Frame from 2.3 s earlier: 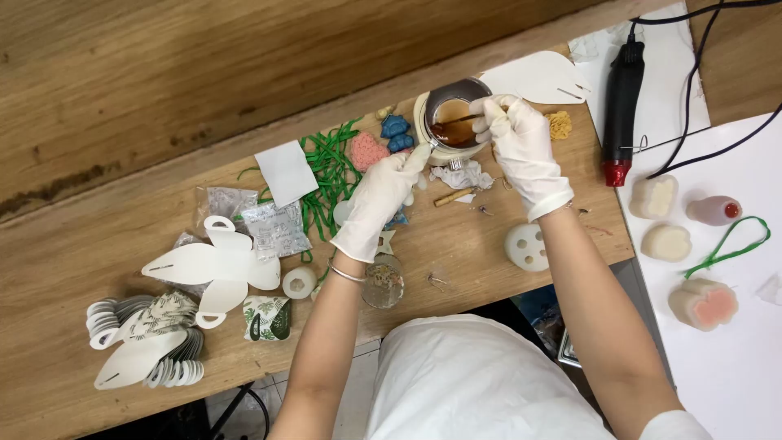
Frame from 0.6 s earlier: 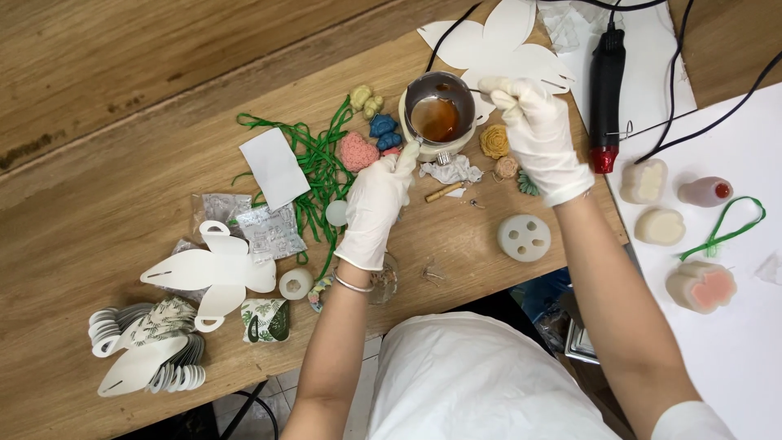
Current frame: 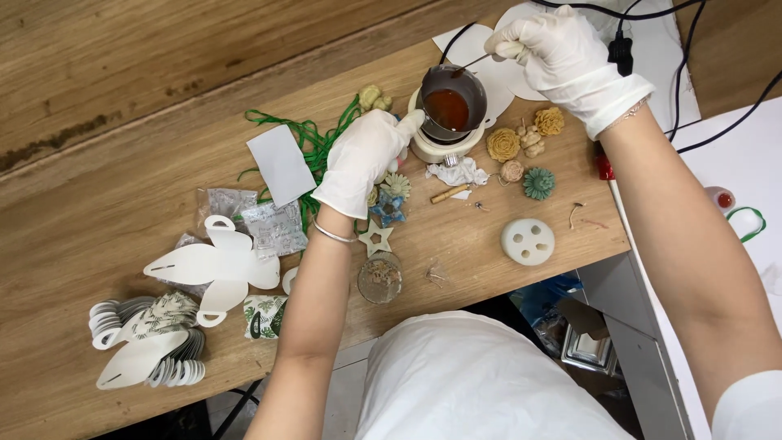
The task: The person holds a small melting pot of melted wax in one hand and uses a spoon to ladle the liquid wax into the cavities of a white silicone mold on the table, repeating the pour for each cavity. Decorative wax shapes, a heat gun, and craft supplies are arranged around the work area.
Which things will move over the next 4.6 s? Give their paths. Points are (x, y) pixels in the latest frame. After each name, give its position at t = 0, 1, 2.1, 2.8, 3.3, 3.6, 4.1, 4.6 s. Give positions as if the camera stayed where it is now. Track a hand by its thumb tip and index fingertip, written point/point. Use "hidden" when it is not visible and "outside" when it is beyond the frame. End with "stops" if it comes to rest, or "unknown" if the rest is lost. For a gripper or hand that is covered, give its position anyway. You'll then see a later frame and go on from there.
long gold spoon: (479, 60) (493, 42) (470, 117) stops
small white tissue scrap: (461, 196) (461, 196) (461, 196) (490, 182) (510, 83) (479, 78) (463, 76) (451, 74)
left hand: (424, 113)/(399, 160) (425, 119)/(398, 167) (422, 126)/(402, 155) (422, 135)/(407, 138) (427, 135)/(414, 144) (423, 137)/(410, 140) (425, 136)/(414, 140) (427, 126)/(411, 146)
right hand: (507, 43)/(499, 52) (506, 9)/(497, 24) (553, 101)/(556, 96) (490, 183)/(495, 185) (517, 68)/(523, 64) (501, 56)/(498, 43) (483, 38)/(489, 36) (465, 67)/(454, 64)

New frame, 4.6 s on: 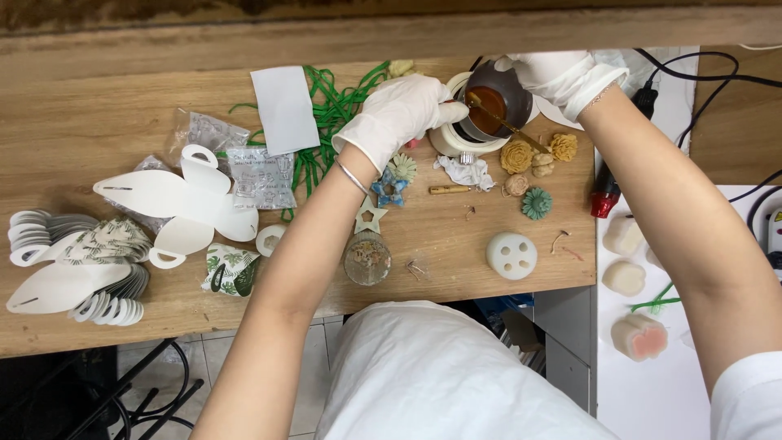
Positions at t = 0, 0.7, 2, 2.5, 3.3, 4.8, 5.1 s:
small white tissue scrap: (503, 64) (512, 70) (526, 82) (502, 70) (508, 80) (512, 90) (513, 87)
left hand: (465, 109)/(438, 125) (470, 101)/(437, 109) (473, 99)/(444, 97) (471, 95)/(437, 95) (474, 93)/(441, 91) (468, 107)/(438, 108) (481, 100)/(459, 89)
right hand: (505, 61)/(496, 53) (520, 69)/(513, 69) (531, 82)/(538, 77) (510, 70)/(513, 66) (531, 80)/(520, 78) (524, 97)/(531, 86) (524, 87)/(528, 81)

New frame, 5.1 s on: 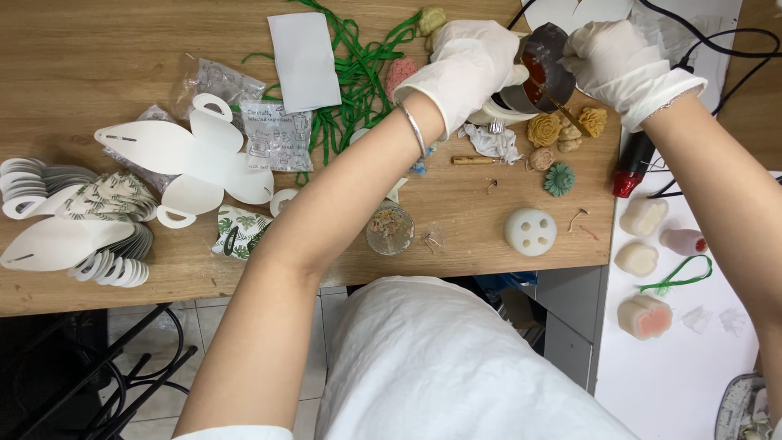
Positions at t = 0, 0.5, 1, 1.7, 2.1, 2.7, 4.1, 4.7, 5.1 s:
small metal melting pot with wooden handle: (540, 71) (538, 75) (532, 74) (523, 77) (539, 63) (532, 70) (507, 101) (508, 78) (506, 75)
small white tissue scrap: (567, 62) (565, 69) (557, 67) (547, 43) (554, 49) (555, 91) (520, 118) (510, 108) (516, 93)
left hand: (526, 74)/(500, 59) (522, 74)/(499, 64) (510, 78)/(481, 64) (499, 72)/(451, 77) (497, 72)/(471, 60) (492, 84)/(460, 85) (482, 144)/(471, 128) (475, 144)/(467, 124) (472, 157)/(459, 130)
right hand: (566, 62)/(570, 56) (566, 82)/(563, 65) (560, 77)/(564, 66) (555, 45)/(562, 43) (552, 39)/(557, 43) (561, 114)/(554, 97) (514, 112)/(514, 117) (500, 99)/(503, 103) (508, 83)/(506, 86)

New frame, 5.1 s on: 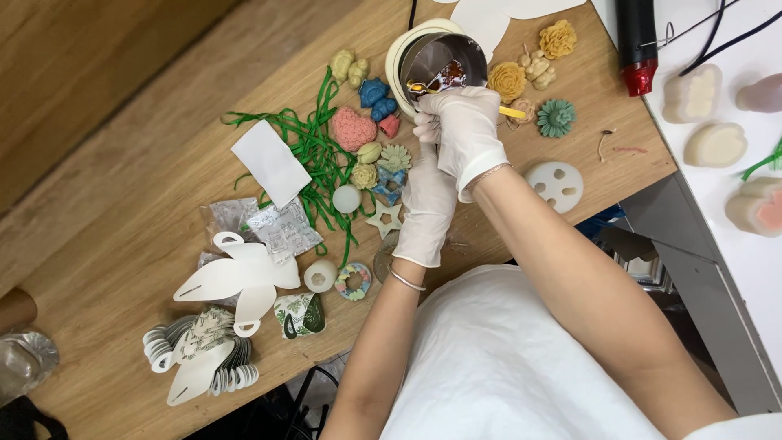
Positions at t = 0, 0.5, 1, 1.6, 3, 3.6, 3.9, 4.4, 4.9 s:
small metal melting pot with wooden handle: (442, 68) (431, 67) (422, 72) (426, 73) (421, 73) (424, 78) (425, 73) stops
long gold spoon: (464, 100) (464, 100) (464, 100) (464, 100) (456, 30) (451, 39) (457, 27) stops
small white tissue scrap: (422, 110) (449, 67) (448, 33) (434, 22) (457, 186) stops
left hand: (453, 160)/(430, 143) (439, 134)/(431, 121) (415, 124)/(389, 106) (421, 49)/(408, 42) (392, 118)/(404, 129) (395, 122)/(403, 129) (398, 125)/(406, 129) (402, 130)/(412, 132) (399, 129)/(403, 122)
right hand: (422, 96)/(423, 99) (462, 70)/(461, 70) (446, 26)/(458, 21) (447, 23)/(443, 22) (443, 32)/(448, 30) (472, 36)/(453, 35) (462, 31)/(454, 24) (445, 41)/(446, 39) (454, 18)/(450, 18)

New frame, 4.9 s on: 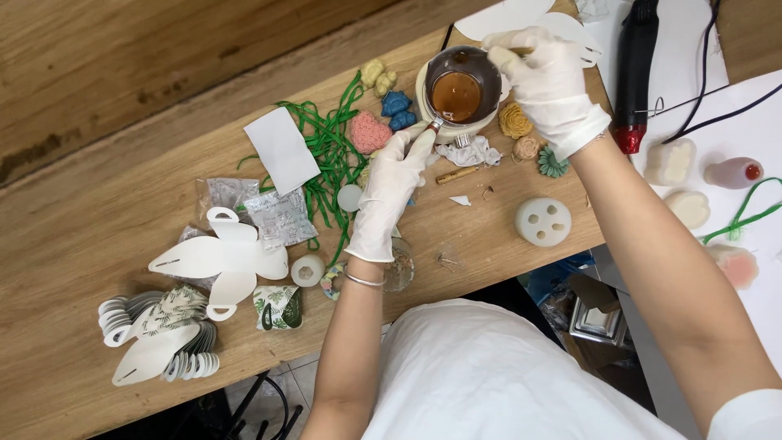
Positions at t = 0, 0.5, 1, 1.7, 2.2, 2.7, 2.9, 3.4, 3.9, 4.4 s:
long gold spoon: (499, 53) (488, 80) (499, 71) (492, 70) (494, 60) (492, 67) (487, 73) (491, 67) (499, 71) (489, 83)
left hand: (428, 136)/(428, 132) (429, 135)/(431, 128) (429, 136)/(429, 130) (418, 134)/(422, 143) (423, 141)/(416, 118) stops
right hand: (501, 45)/(497, 45) (478, 93)/(481, 83) (491, 82)/(498, 77) (490, 74)/(490, 68) (489, 67)/(488, 50) (486, 78)/(482, 63) (476, 87)/(472, 73) (483, 81)/(482, 72) (495, 76)/(495, 62) (487, 89)/(486, 76)

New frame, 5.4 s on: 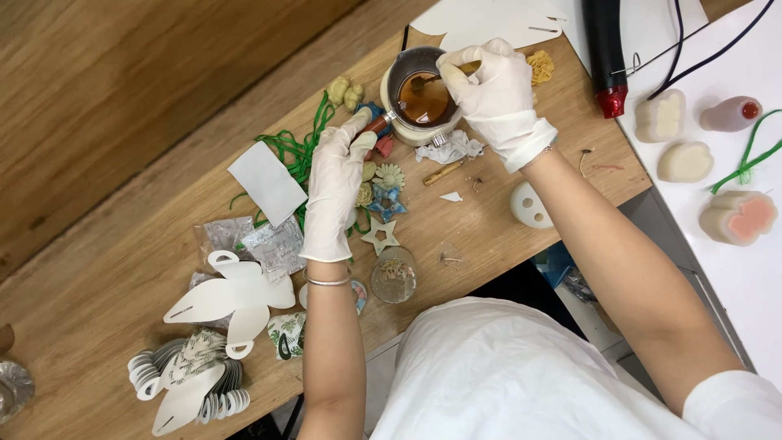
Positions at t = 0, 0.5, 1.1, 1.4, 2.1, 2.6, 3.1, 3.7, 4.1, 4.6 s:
small metal melting pot with wooden handle: (424, 89) (413, 94) (407, 120) (401, 111) (387, 92) (386, 65) (408, 61) stops
long gold spoon: (450, 73) (451, 72) hidden hidden (454, 76) (437, 60) (433, 70) stops
left hand: (373, 138)/(366, 111) (369, 145)/(361, 122) (378, 151)/(375, 143) (377, 158)/(375, 152) (380, 159)/(367, 137) (397, 171)/(382, 155) (377, 219)/(378, 195) (329, 183)/(255, 175) (449, 205)/(445, 201) (689, 233)/(651, 229)
right hand: (445, 67)/(448, 64) (445, 74)/(446, 67) (444, 77)/(446, 68) (454, 69)/(447, 56) (456, 85)/(454, 74) (440, 65)/(428, 52) (471, 85)/(472, 47) (478, 387)/(470, 364) (496, 145)/(476, 146) (626, 48)/outside

